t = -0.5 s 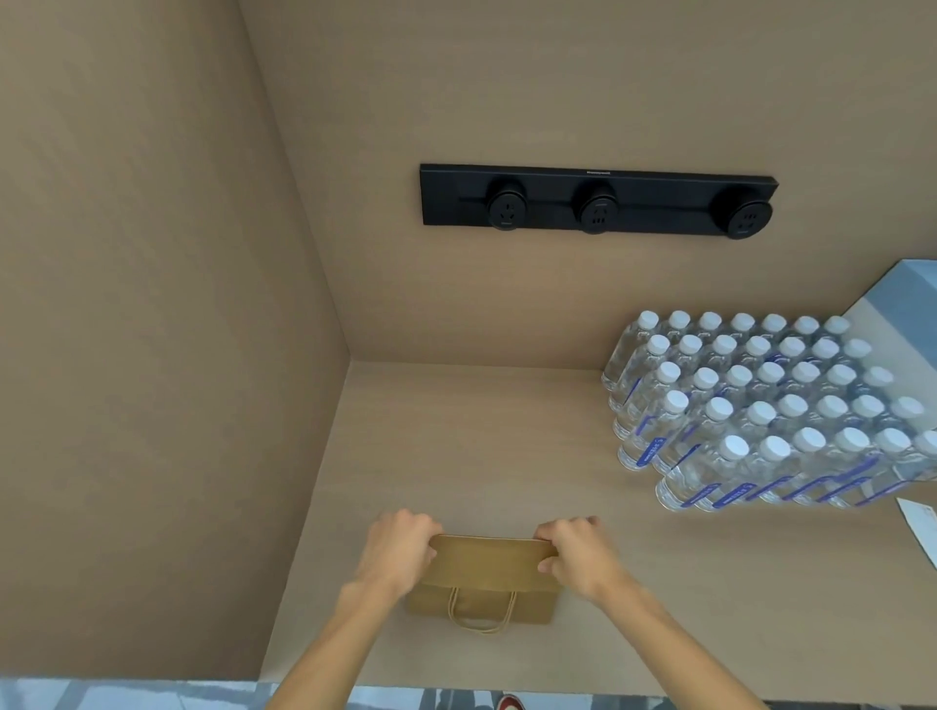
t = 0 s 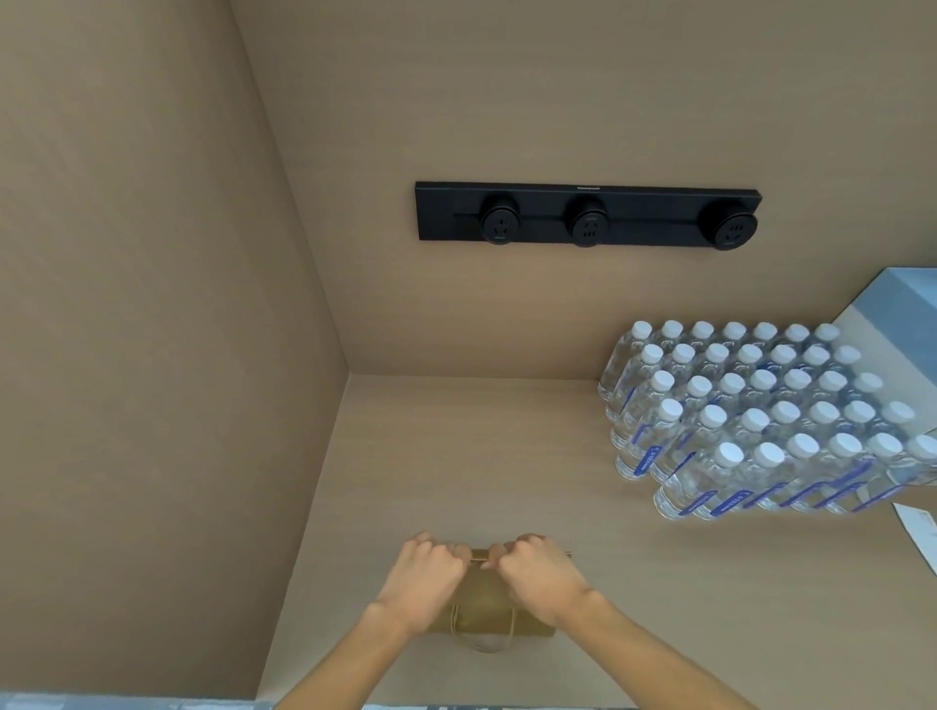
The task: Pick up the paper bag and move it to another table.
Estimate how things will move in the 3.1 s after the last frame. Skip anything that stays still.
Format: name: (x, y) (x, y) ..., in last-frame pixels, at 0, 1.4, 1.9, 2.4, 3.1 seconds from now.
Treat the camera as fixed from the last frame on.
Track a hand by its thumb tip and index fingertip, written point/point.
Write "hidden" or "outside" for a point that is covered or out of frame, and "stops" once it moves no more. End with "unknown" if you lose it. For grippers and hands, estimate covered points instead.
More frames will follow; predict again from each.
left hand: (426, 619)/(440, 595) (400, 582)/(425, 564) (394, 592)/(429, 561) (442, 574)/(454, 569) (479, 620)/(490, 595)
right hand: (500, 561)/(500, 551) (559, 572)/(545, 563) (572, 577)/(558, 578) (533, 566)/(533, 564) (510, 578)/(498, 552)

